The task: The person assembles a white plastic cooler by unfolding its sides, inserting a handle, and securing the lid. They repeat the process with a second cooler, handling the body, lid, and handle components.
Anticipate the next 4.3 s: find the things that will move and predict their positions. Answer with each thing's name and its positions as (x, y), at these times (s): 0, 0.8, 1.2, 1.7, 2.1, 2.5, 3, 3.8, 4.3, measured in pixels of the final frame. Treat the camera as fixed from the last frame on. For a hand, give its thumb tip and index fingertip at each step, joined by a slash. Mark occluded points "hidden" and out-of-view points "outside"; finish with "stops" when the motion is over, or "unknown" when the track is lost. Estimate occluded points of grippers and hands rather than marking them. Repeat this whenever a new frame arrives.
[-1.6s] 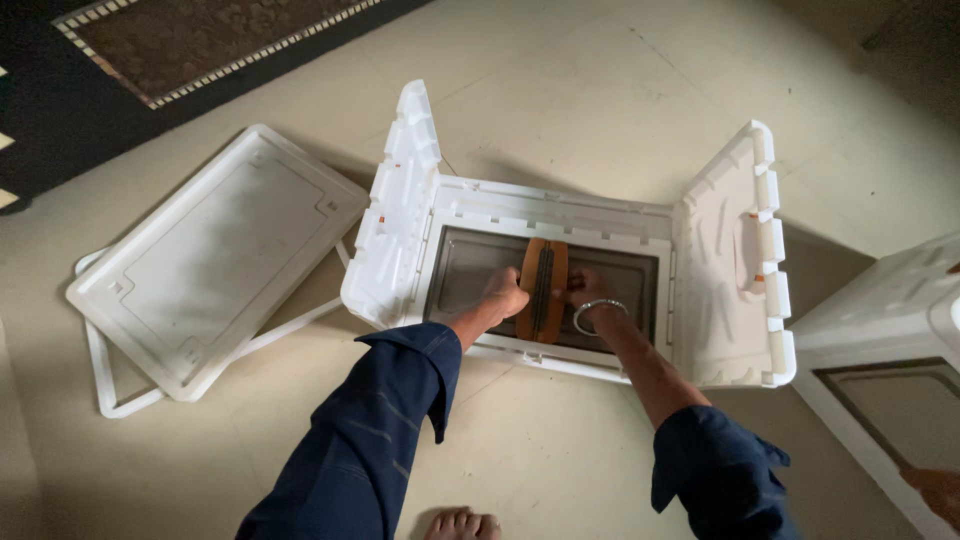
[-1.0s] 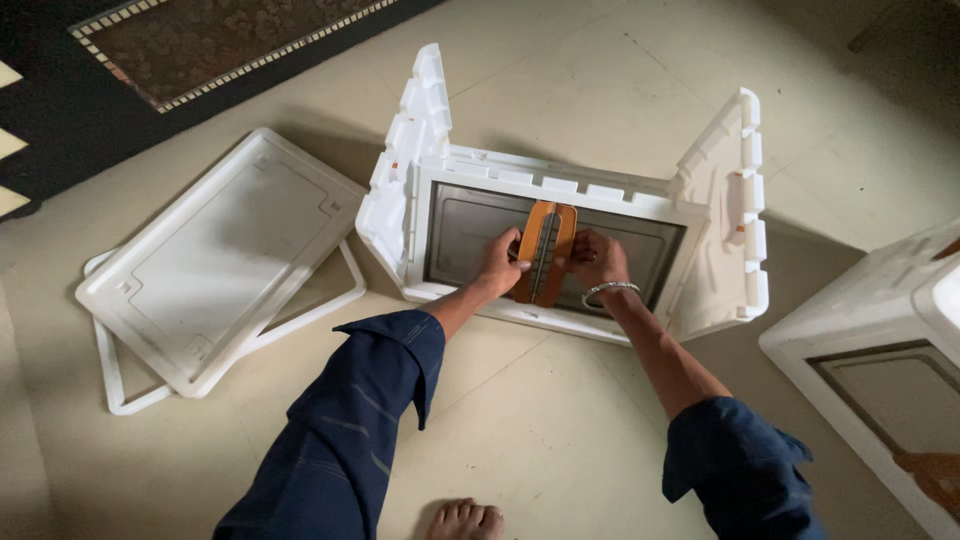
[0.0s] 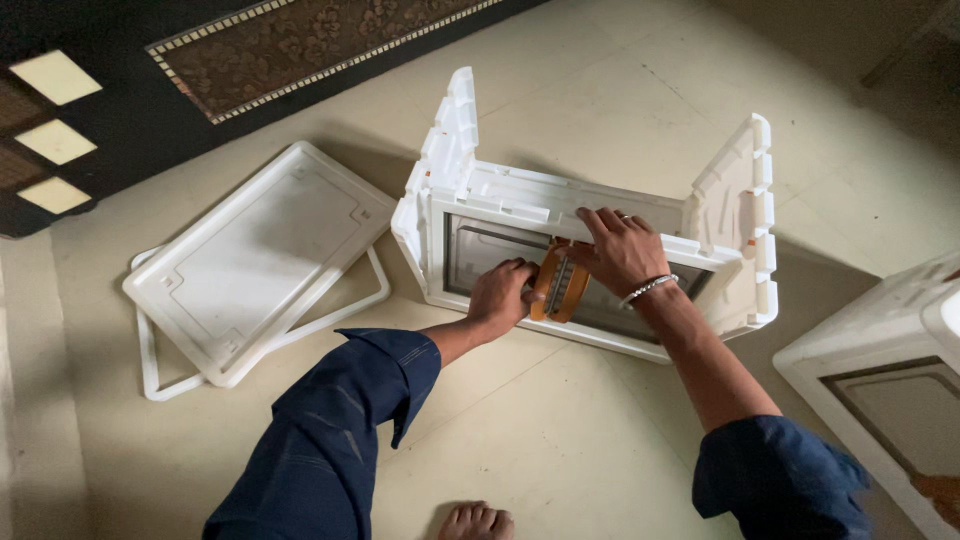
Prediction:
left hand: (542, 293)/(538, 275) (456, 247)/(460, 233) (422, 244)/(416, 204) (422, 269)/(410, 203) (419, 273)/(409, 206) (403, 242)/(414, 205) (410, 242)/(420, 204) (425, 266)/(431, 208) (574, 247)/(555, 225)
right hand: (562, 255)/(582, 214) (486, 241)/(506, 219) (468, 232)/(489, 222) (461, 248)/(486, 234) (458, 262)/(486, 250) (459, 260)/(485, 248) (458, 261)/(485, 249) (468, 265)/(497, 241) (575, 216)/(603, 225)

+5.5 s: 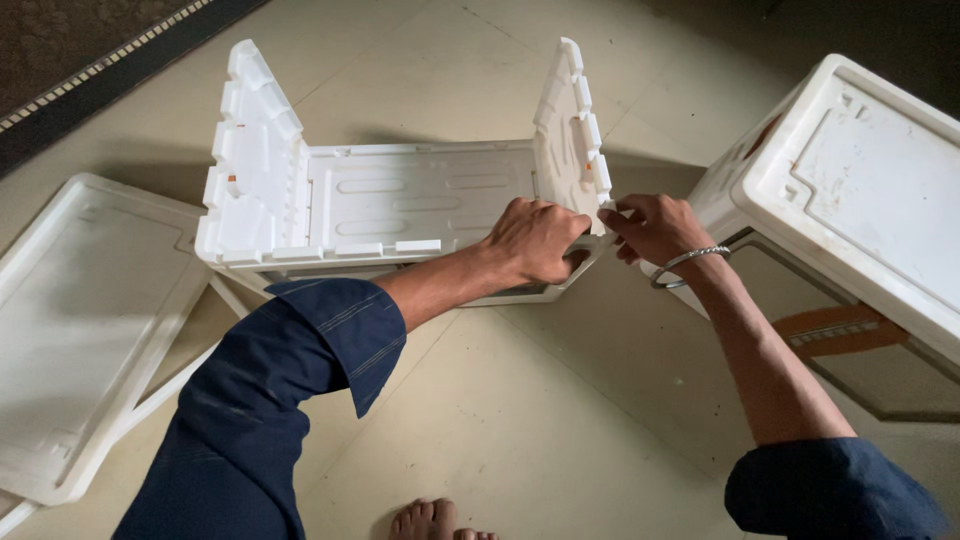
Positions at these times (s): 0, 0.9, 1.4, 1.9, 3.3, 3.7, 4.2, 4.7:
white folding storage box: (417, 202) (415, 205) (427, 203) (414, 194) (401, 177) (400, 179) (394, 173) (410, 178)
left hand: (566, 255)/(562, 239) (600, 263)/(561, 236) (411, 147)/(393, 139) (256, 137)/(259, 127) (272, 143)/(245, 129) (278, 145)/(245, 135) (276, 146)/(241, 129) (268, 142)/(231, 128)
right hand: (605, 212)/(614, 223) (598, 193)/(618, 216) (553, 163)/(600, 114) (542, 158)/(580, 111) (494, 145)/(532, 121) (446, 159)/(470, 145) (419, 196)/(411, 167) (382, 223)/(386, 220)

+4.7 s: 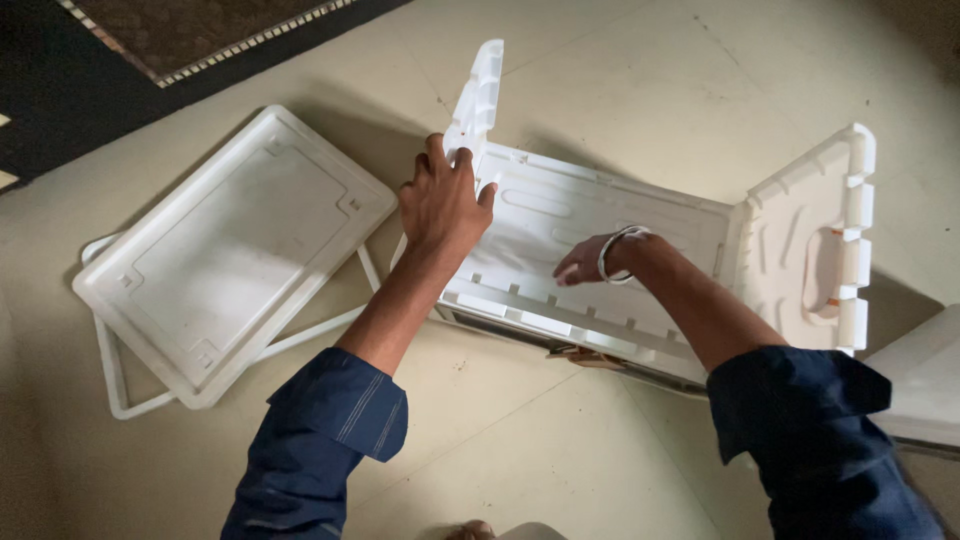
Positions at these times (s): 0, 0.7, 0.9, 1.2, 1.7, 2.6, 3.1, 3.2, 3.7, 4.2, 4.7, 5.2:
white folding storage box: (618, 262) (622, 264) (618, 262) (618, 260) (622, 258) (625, 260) (636, 248) (636, 246) (634, 238) (631, 238) stops
left hand: (491, 188)/(460, 161) (492, 195)/(458, 166) (490, 197)/(458, 172) (485, 198)/(457, 175) (482, 197)/(453, 173) (468, 198)/(459, 152) (475, 186)/(445, 127) (482, 184)/(445, 124) (489, 97)/(471, 17) (485, 97)/(482, 27) (495, 121)/(533, 36) (480, 123)/(533, 58)
right hand: (559, 287)/(557, 276) (589, 318)/(553, 314) (575, 299)/(565, 299) (579, 293)/(562, 301) (582, 301)/(562, 302) (596, 253)/(595, 238) (628, 114)/(625, 103) (641, 114)/(633, 96) (629, 131)/(635, 78) (614, 150)/(632, 61) (599, 159)/(613, 53) (804, 153)/(878, 99)

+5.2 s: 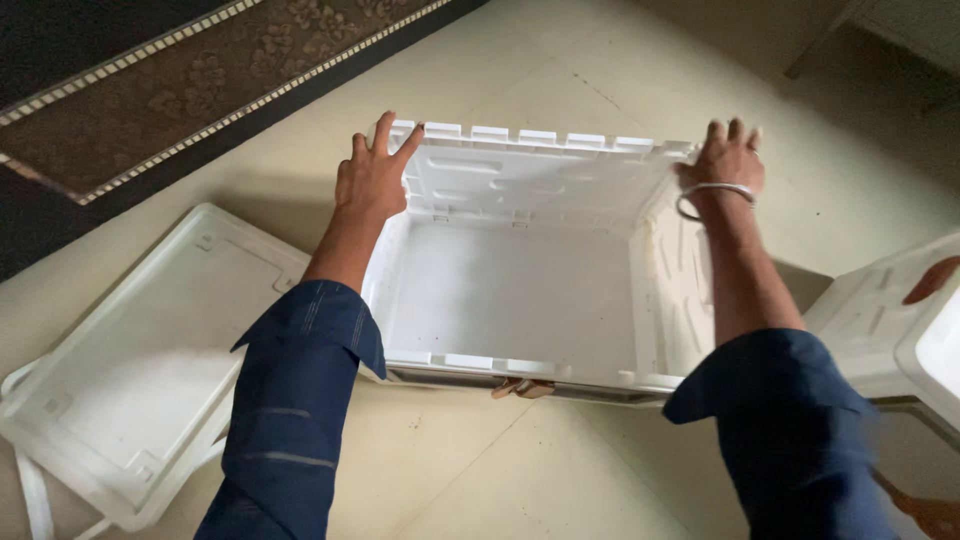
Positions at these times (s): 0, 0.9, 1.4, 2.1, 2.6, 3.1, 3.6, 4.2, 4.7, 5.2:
white folding storage box: (540, 267) (537, 262) (537, 258) (533, 261) (528, 263) (528, 263) (543, 268) (538, 273) (487, 256) (487, 256)
left hand: (385, 190)/(421, 128) (395, 197)/(421, 119) (393, 173)/(362, 149) (374, 152)/(364, 154) (376, 188)/(355, 153) (363, 212)/(351, 189) (367, 211)/(349, 191) (370, 202)/(343, 195) (359, 145)/(332, 173) (292, 191)/(310, 226)
right hand: (674, 173)/(717, 121) (688, 191)/(720, 132) (692, 199)/(725, 147) (693, 195)/(722, 178) (706, 211)/(733, 176) (684, 249)/(737, 183) (693, 256)/(736, 192) (669, 248)/(736, 193) (500, 166)/(551, 121) (389, 142)/(407, 148)

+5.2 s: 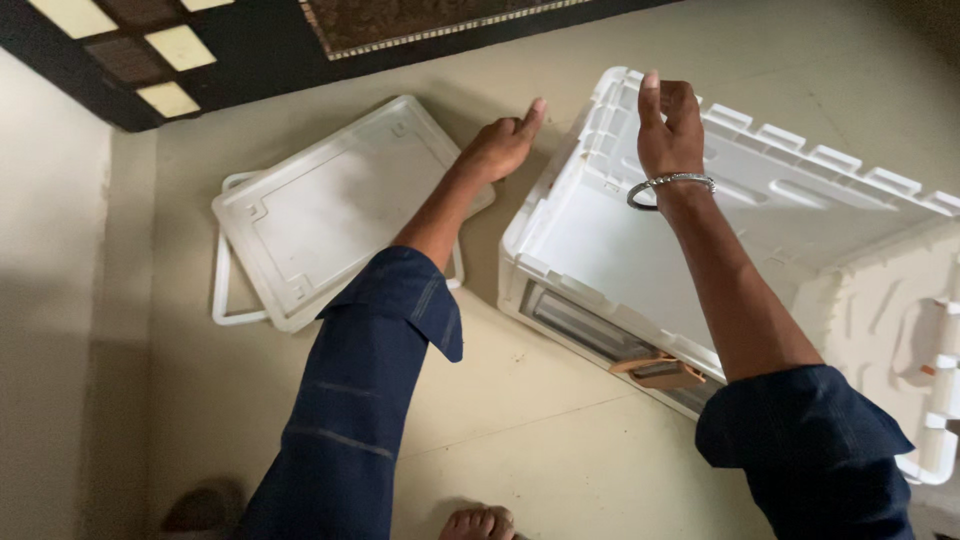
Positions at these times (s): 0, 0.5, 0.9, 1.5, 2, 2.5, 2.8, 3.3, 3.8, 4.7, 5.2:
white rectangular rim frame: (330, 233) (330, 233) (330, 233) (328, 218) (328, 213) (330, 221) (313, 216) (268, 188) (294, 198) (194, 165) (313, 136)
white plastic lid: (348, 210) (348, 210) (348, 210) (356, 187) (364, 191) (366, 182) (353, 169) (376, 153) stops
left hand: (540, 101)/(525, 144) (388, 110)/(416, 119) (299, 179)/(323, 188) (317, 286)/(299, 279) (331, 297)/(328, 280) (301, 270)/(294, 254) (277, 249)/(262, 236) (186, 179)/(180, 192) (112, 227)/(151, 244) (110, 233)/(135, 207) (173, 226)/(167, 208)
right hand: (649, 78)/(650, 94) (467, 97)/(465, 121) (393, 204)/(409, 213) (402, 274)/(414, 253) (422, 289)/(416, 271) (410, 287)/(410, 273) (371, 277)/(397, 257) (324, 208)/(360, 182) (312, 163)/(383, 172) (319, 167)/(370, 151) (422, 216)/(432, 178)

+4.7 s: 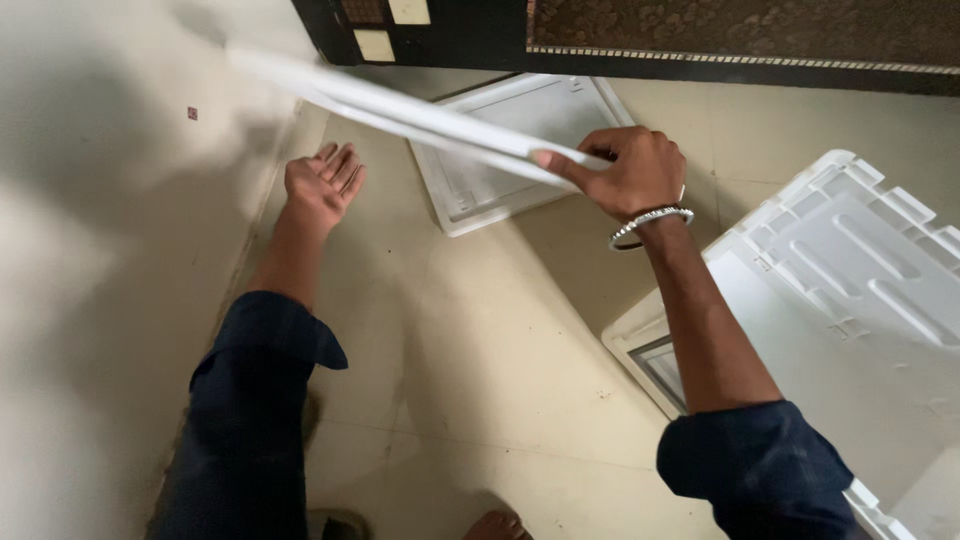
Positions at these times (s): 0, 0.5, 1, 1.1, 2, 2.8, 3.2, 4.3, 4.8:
white rectangular rim frame: (450, 132) (530, 132) (603, 171) (617, 168) (807, 235) outside outside outside outside
left hand: (310, 159)/(334, 143) (361, 170)/(360, 153) (424, 160)/(434, 147) (438, 157)/(446, 143) (605, 140)/(596, 144) (786, 192)/(767, 198) (813, 209)/(795, 193) (806, 201)/(789, 194) (813, 190)/(808, 172)
right hand: (539, 165)/(582, 164) (606, 241)/(631, 209) (724, 188)/(818, 133) (768, 163)/(827, 142) outside outside outside outside outside

